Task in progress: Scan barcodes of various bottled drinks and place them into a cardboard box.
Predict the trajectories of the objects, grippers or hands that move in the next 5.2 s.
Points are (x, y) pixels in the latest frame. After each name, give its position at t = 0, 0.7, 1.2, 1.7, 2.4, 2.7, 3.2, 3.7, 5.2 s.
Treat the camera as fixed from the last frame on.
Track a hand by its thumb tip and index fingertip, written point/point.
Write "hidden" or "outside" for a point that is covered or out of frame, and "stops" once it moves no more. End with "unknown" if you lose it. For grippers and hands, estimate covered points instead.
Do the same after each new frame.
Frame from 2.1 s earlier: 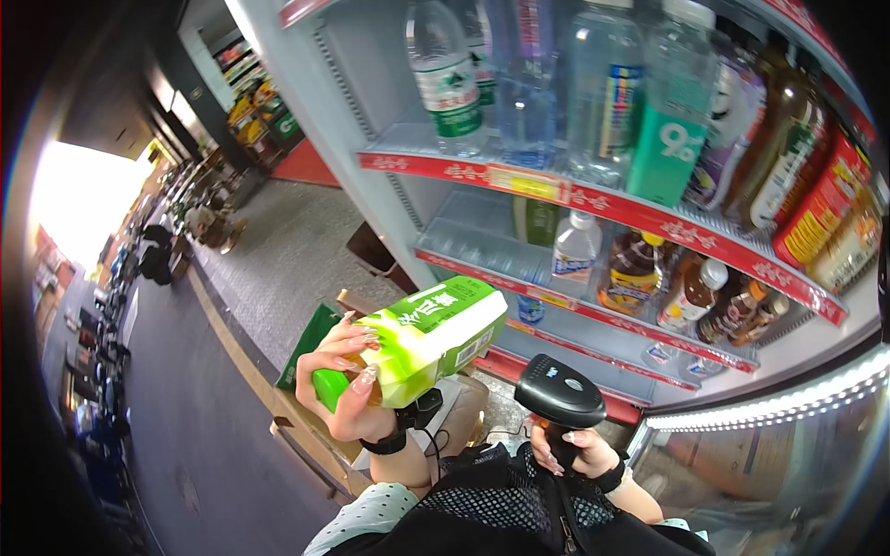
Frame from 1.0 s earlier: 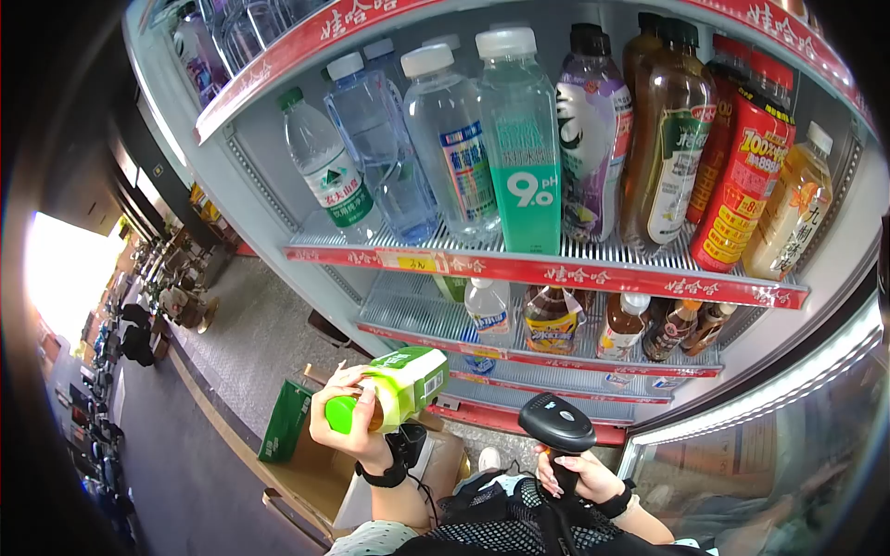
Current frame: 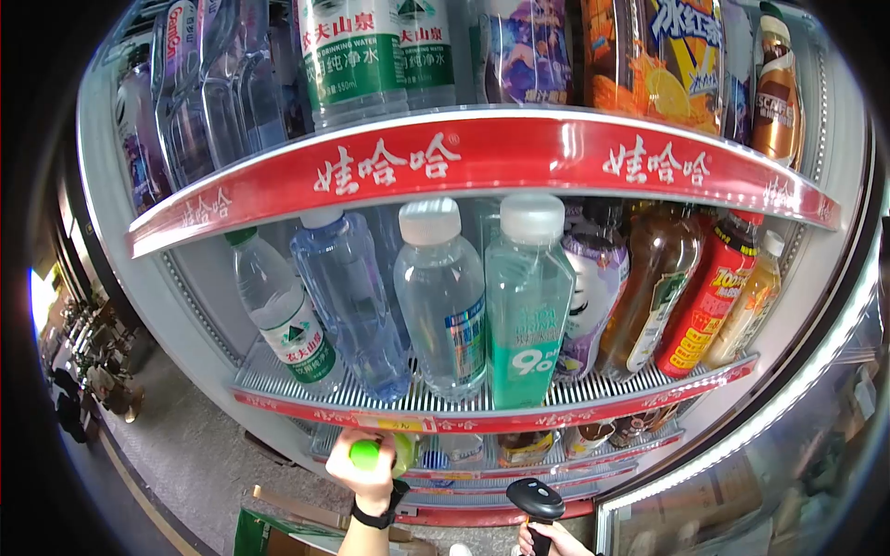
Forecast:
green tea bottle: (387, 450) (411, 456) (413, 459) (409, 454) (416, 450) (414, 448) (415, 445) (414, 444) (404, 445)
black barcode scanner: (537, 505) (509, 489) (513, 502) (686, 477) (728, 400) (724, 388) (710, 387) (705, 390) (700, 396)
left hand: (388, 439)/(377, 441) (394, 424)/(384, 405) (350, 422)/(377, 403) (364, 415)/(360, 395) (389, 398)/(388, 407) (385, 395)/(385, 403) (386, 390)/(382, 394) (385, 387)/(376, 389) (370, 395)/(356, 394)
right hand: (532, 529)/(520, 526) (508, 512)/(497, 508) (515, 523)/(501, 517) (643, 504)/(653, 478) (691, 424)/(703, 405) (691, 412)/(700, 398) (681, 412)/(689, 398) (681, 413)/(695, 391) (677, 413)/(696, 383)

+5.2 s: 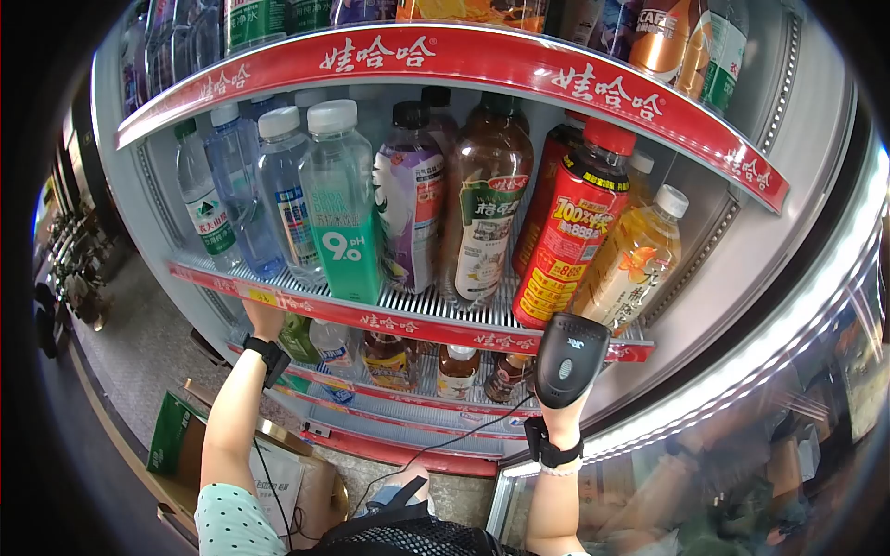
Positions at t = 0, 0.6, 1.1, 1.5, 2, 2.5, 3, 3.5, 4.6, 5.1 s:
green tea bottle: (296, 338) (300, 340) (301, 337) (302, 338) (298, 337) (284, 334) (272, 330) (277, 327) (315, 355) (307, 342)
black barcode scanner: (569, 360) (575, 361) (576, 359) (579, 367) (579, 358) (589, 354) (568, 349) (572, 353) (585, 369) (589, 361)
left hand: (277, 285)/(265, 282) (281, 285)/(272, 289) (284, 284)/(274, 291) (291, 288)/(276, 296) (293, 287)/(283, 294) (296, 290)/(287, 295) (293, 285)/(282, 291) (292, 285)/(283, 290) (316, 308)/(274, 288) (295, 290)/(272, 291)
right hand: (539, 371)/(565, 343) (534, 365)/(562, 343) (533, 364)/(566, 343) (538, 360)/(575, 344) (541, 349)/(551, 344) (559, 352)/(563, 349) (549, 350)/(542, 351) (538, 348)/(544, 353) (549, 355)/(545, 362) (550, 364)/(559, 359)

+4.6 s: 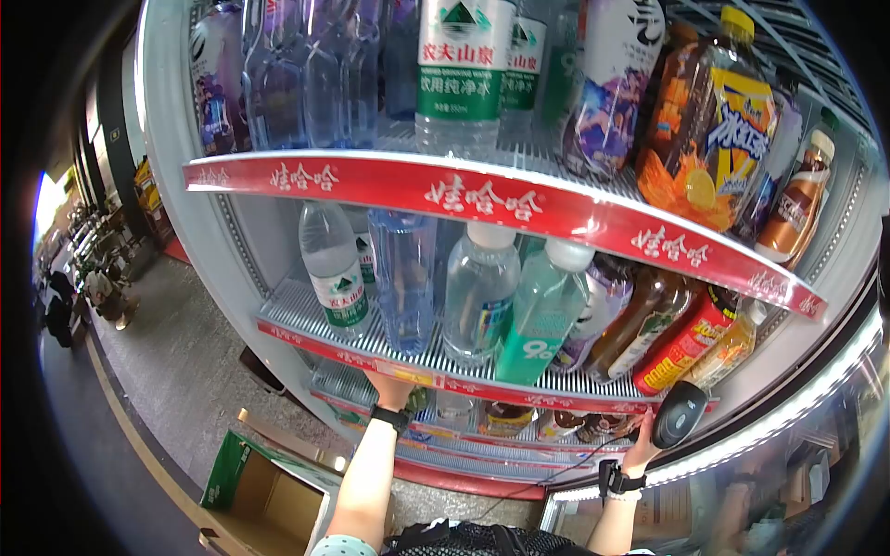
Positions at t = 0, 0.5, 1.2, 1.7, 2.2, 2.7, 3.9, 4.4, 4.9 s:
green tea bottle: (416, 399) (418, 392) (417, 389) (414, 392) (417, 391) (421, 389) (400, 374) stops
black barcode scanner: (676, 416) (678, 409) (674, 412) (673, 412) (672, 410) (674, 409) (676, 446) (604, 501) (362, 484)
green-capped water bottle: (334, 271) (334, 271) (334, 271) (334, 271) (334, 271) (334, 271) (324, 241) (216, 343) (239, 447)
left hand: (418, 355)/(379, 337) (408, 344)/(386, 346) (400, 340)/(378, 341) (401, 341)/(379, 342) (407, 341)/(389, 347) (406, 336)/(398, 344) (366, 288)/(318, 259) (255, 366)/(229, 312) (211, 446)/(245, 424)
right hand: (650, 405)/(646, 411) (651, 412)/(657, 408) (647, 408)/(647, 410) (645, 406)/(644, 409) (646, 406)/(646, 409) (647, 404)/(642, 408) (647, 449)/(636, 444) (566, 486)/(587, 463) (361, 515)/(352, 487)

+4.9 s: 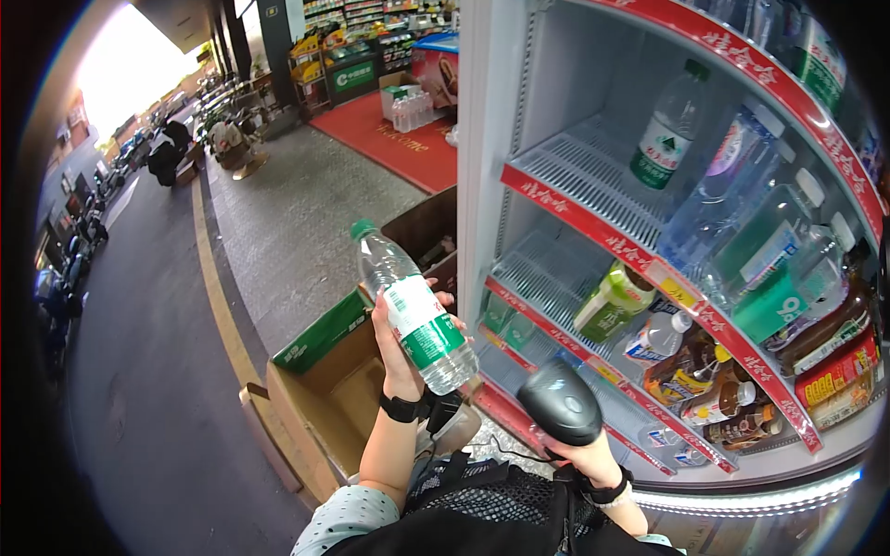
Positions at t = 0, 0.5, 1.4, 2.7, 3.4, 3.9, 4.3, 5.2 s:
black barcode scanner: (560, 403) (506, 379) (539, 362) (535, 396) (542, 410) (553, 420) (572, 418) (586, 417)
green-capped water bottle: (414, 309) (421, 323) (361, 323) (382, 442) (372, 453) (380, 457) (402, 438) (402, 438)
left hand: (371, 293)/(436, 282) (391, 325)/(441, 307) (365, 334)/(357, 311) (379, 437)/(396, 435) (385, 453)/(394, 449) (388, 457)/(384, 449) (405, 392)/(393, 394) (464, 400)/(452, 404)
right hand: (539, 441)/(543, 403) (506, 392)/(483, 391) (539, 345)/(525, 351) (542, 387)/(528, 389) (547, 398)/(537, 401) (556, 408)/(550, 413) (576, 405)/(569, 411) (586, 405)/(581, 409)

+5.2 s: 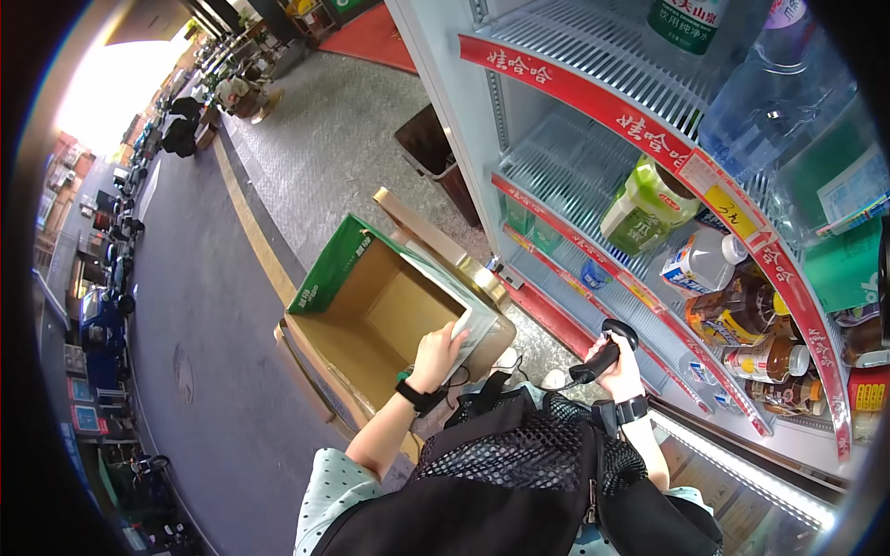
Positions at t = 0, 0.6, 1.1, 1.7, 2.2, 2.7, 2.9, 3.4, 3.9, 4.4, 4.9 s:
black barcode scanner: (612, 346) (615, 356) (637, 380) (656, 393) (646, 371) (636, 376) (618, 371) (587, 363) (553, 344) (562, 349) (571, 354)
green-capped water bottle: (687, 14) (687, 14) (687, 14) outside (337, 126) (452, 303) (472, 310) (457, 289) (391, 293) (453, 331) (444, 353)
left hand: (468, 325)/(457, 328) (469, 327)/(439, 302) (708, 7)/outside outside (233, 186)/(305, 71) (481, 351)/(450, 264) (512, 346)/(489, 272) (484, 318)/(440, 259) (391, 299)/(374, 275) (447, 348)/(449, 319) (447, 330)/(448, 334)
right hand: (613, 332)/(607, 336) (620, 344)/(612, 349) (654, 378)/(631, 360) (680, 392)/(658, 376) (671, 368)/(635, 363) (663, 381)/(599, 401) (651, 377)/(586, 399) (616, 370)/(555, 391) (582, 347)/(533, 366) unknown

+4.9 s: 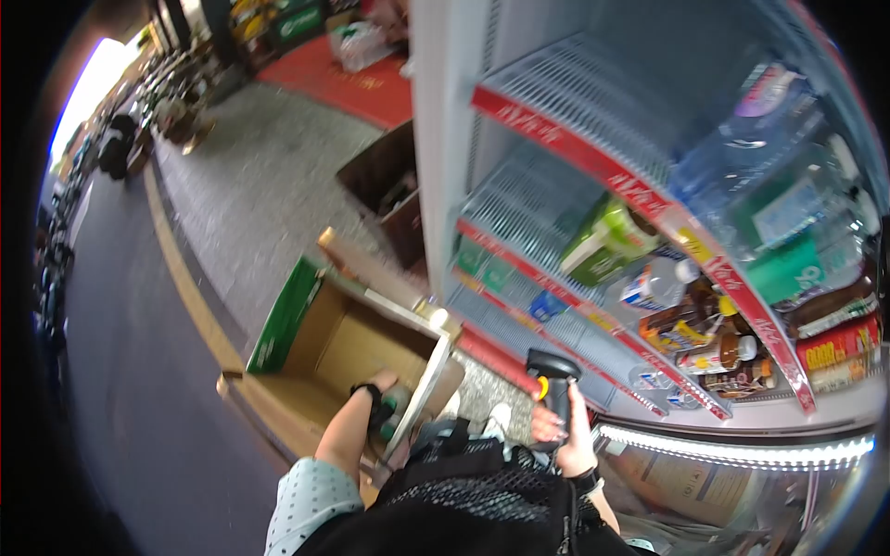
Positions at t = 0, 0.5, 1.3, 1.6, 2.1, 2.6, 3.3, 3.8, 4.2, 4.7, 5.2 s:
black barcode scanner: (555, 378) (577, 392) (628, 397) (636, 405) (651, 416) (690, 427) (703, 449) (673, 420) (586, 376) (524, 347) (551, 370)
blue-tinted water bottle with white cap: (737, 143) (737, 143) (737, 143) (737, 143) (727, 164) (664, 441) (668, 414) (620, 407) (363, 355) (375, 340) (425, 366)
left hand: (400, 375)/(401, 379) (402, 385)/(392, 388) (502, 241)/(461, 172) (786, 173)/(753, 79) (769, 233)/(744, 139) (664, 539)/(680, 445) (686, 467)/(712, 367) (664, 444)/(654, 343) (411, 350)/(355, 323) (392, 355)/(381, 326) (421, 381)/(421, 356)
right hand: (573, 379)/(538, 395) (594, 388)/(561, 400) (641, 392)/(613, 401) (649, 404)/(622, 417) (665, 411)/(642, 424) (701, 431)/(675, 440) (712, 461)/(681, 465) (684, 434)/(646, 440) (609, 377)/(578, 391) (541, 352)/(509, 364) (550, 372)/(525, 382)

